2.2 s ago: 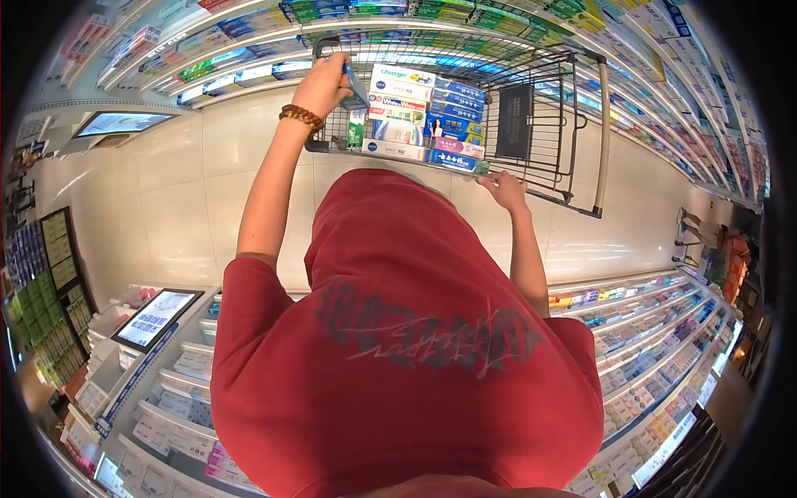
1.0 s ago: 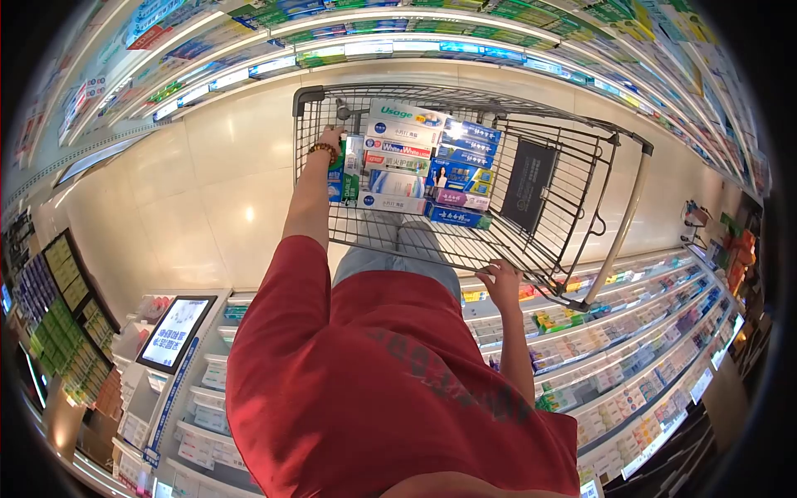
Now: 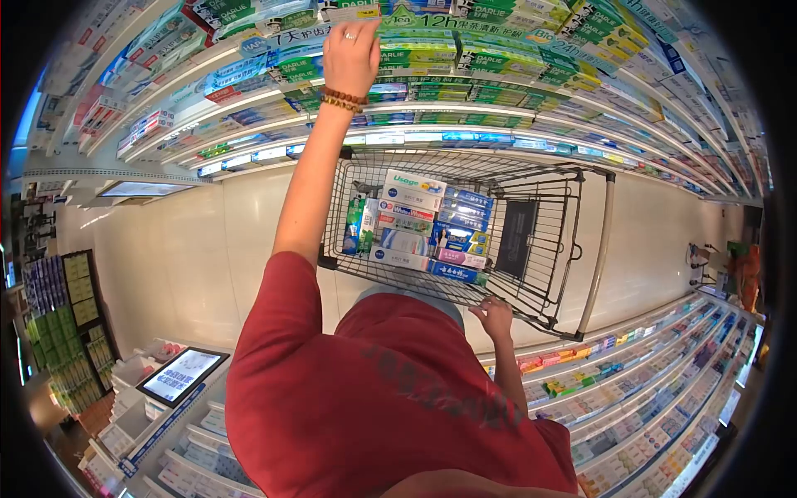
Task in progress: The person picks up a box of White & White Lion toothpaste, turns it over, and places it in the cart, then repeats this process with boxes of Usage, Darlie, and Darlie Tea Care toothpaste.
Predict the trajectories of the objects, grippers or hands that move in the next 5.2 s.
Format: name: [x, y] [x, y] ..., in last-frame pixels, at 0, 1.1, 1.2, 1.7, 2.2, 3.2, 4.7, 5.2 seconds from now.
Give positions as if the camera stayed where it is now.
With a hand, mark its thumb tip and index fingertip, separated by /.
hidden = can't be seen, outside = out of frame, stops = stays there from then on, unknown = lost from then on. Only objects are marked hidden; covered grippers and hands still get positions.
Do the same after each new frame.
wire shopping cart: [458, 234] [459, 230] [458, 230] [461, 232] [461, 233] [464, 225] [511, 199] [519, 197]
green, blue and orange Darlie toothpaste box: [350, 12] [328, 111] [348, 177] [349, 194] [350, 216] [357, 210] [426, 202] [426, 202]
left hand: [378, 37]/[381, 22] [306, 136]/[312, 117] [334, 183]/[348, 173] [362, 204]/[359, 202] [365, 213]/[361, 213] [363, 220]/[357, 219] [445, 254]/[437, 247] [463, 249]/[453, 242]
right hand: [471, 310]/[481, 308] [470, 306]/[481, 305] [470, 304]/[481, 303] [470, 303]/[483, 304] [471, 299]/[484, 298] [477, 297]/[490, 297] [537, 274]/[548, 276] [551, 266]/[561, 268]

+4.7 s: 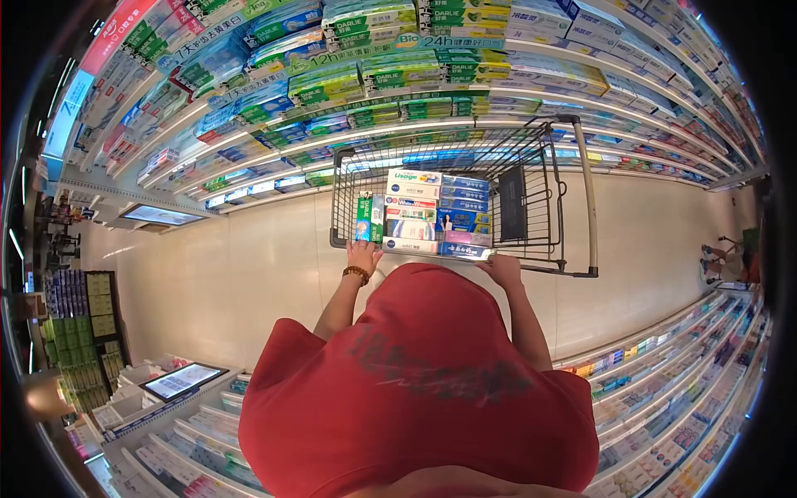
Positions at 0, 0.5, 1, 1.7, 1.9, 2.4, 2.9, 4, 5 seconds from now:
wire shopping cart: [461, 202] [470, 200] [474, 196] [478, 190] stops
lime-green Darlie Tea Care toothpaste box: [324, 80] [324, 80] [324, 80] [322, 83] [322, 85] [305, 113] [424, 202] [512, 262] [447, 252]
left hand: [382, 252]/[376, 247] [399, 247]/[392, 242] [369, 167]/[367, 161] [313, 89]/[316, 80] [314, 93]/[317, 80] [323, 142]/[296, 115] [445, 225]/[423, 173] [502, 271]/[512, 254] [421, 261]/[407, 253]
right hand: [476, 265]/[492, 269] [495, 258]/[509, 259] [500, 251]/[511, 246] [476, 262]/[491, 260] [474, 257]/[489, 255] [437, 208]/[437, 204] [512, 197]/[474, 194] [509, 210]/[481, 208] [406, 228]/[375, 222]

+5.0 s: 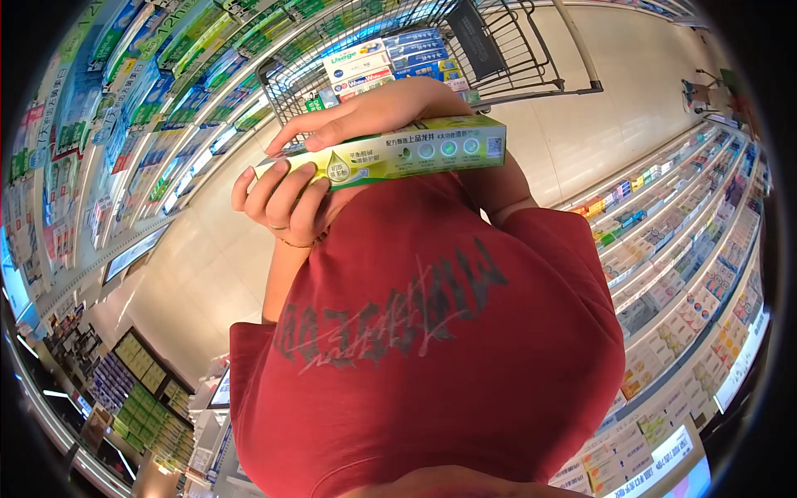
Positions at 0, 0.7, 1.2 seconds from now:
lime-green Darlie Tea Care toothpaste box: [384, 154] [476, 123] [545, 123]
left hand: [357, 178]/[330, 180] [419, 156]/[383, 173] [483, 169]/[422, 130]
right hand: [309, 151]/[276, 160] [385, 123]/[332, 131] [458, 110]/[404, 119]

